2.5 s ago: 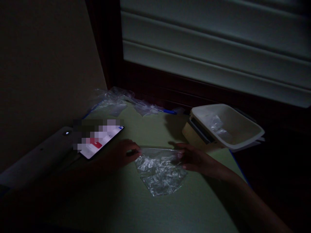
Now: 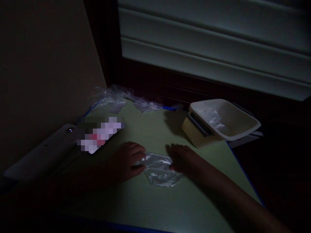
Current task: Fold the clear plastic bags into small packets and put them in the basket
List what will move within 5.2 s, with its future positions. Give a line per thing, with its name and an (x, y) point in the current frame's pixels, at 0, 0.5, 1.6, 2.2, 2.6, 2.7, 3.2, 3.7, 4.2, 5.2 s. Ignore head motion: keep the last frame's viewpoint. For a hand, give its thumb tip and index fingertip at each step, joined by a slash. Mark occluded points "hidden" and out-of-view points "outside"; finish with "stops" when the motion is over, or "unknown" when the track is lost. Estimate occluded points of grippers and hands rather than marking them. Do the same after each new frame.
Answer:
clear plastic bag: (160, 170) (160, 172) (154, 172) (158, 173) (160, 172) (160, 168) (152, 164) (153, 164) (148, 157) (148, 156)
left hand: (143, 165)/(146, 160) (145, 168)/(151, 158) (148, 172)/(149, 172) (139, 218)/(152, 180) (140, 210)/(151, 180) (142, 209)/(149, 177) (128, 164)/(128, 148) (127, 153)/(129, 142) (139, 187)/(146, 177) (142, 168)/(142, 169)
right hand: (172, 168)/(167, 153) (177, 168)/(173, 168) (176, 177)/(160, 165) (165, 200)/(161, 169) (175, 188)/(172, 163) (173, 178)/(173, 154) (157, 178)/(152, 157) (157, 179)/(152, 157) (160, 175)/(151, 168) (157, 173)/(151, 169)

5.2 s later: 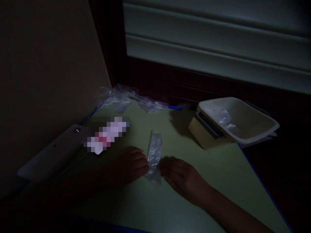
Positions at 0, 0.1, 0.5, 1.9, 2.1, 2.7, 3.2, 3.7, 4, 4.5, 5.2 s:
clear plastic bag: (154, 157) (154, 157) (155, 156) (160, 155) (160, 154) (158, 153) (155, 155) (156, 156) (154, 160) (153, 159) (150, 159)
left hand: (147, 169)/(148, 171) (148, 170)/(148, 172) (151, 183)/(150, 176) (153, 162)/(150, 163) (155, 167)/(155, 165) (154, 176)/(155, 165) (150, 165)/(151, 166) (150, 163)/(149, 166) (148, 161)/(145, 168) (148, 160)/(143, 168) (145, 158)/(139, 162)
right hand: (163, 176)/(157, 171) (162, 176)/(157, 171) (162, 174)/(156, 171) (159, 173)/(157, 171) (160, 174)/(158, 170) (164, 171)/(158, 168) (159, 177)/(157, 169) (164, 171)/(160, 172) (164, 170)/(159, 164) (159, 177)/(151, 171) (157, 181)/(149, 172)

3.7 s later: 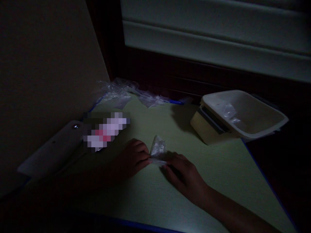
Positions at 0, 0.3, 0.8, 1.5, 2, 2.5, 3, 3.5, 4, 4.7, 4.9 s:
clear plastic bag: (157, 151) (155, 155) (154, 155) (151, 155) (153, 157) (155, 159) (152, 161) (151, 161) (154, 162) (163, 168) (162, 170)
left hand: (151, 159)/(150, 162) (149, 156)/(146, 164) (149, 156)/(144, 164) (146, 154)/(140, 158) (144, 167)/(149, 165) (150, 167)/(151, 168) (146, 157)/(146, 164) (146, 154)/(147, 154) (148, 161)/(151, 158) (151, 166)/(159, 157) unknown
right hand: (165, 166)/(161, 167) (165, 166)/(160, 159) (160, 173)/(152, 167) (158, 176)/(151, 168) (159, 176)/(156, 163) (162, 170)/(157, 169) (162, 175)/(155, 168) (159, 175)/(152, 167) (161, 171)/(153, 167) (165, 166)/(164, 162) (165, 169)/(164, 162)

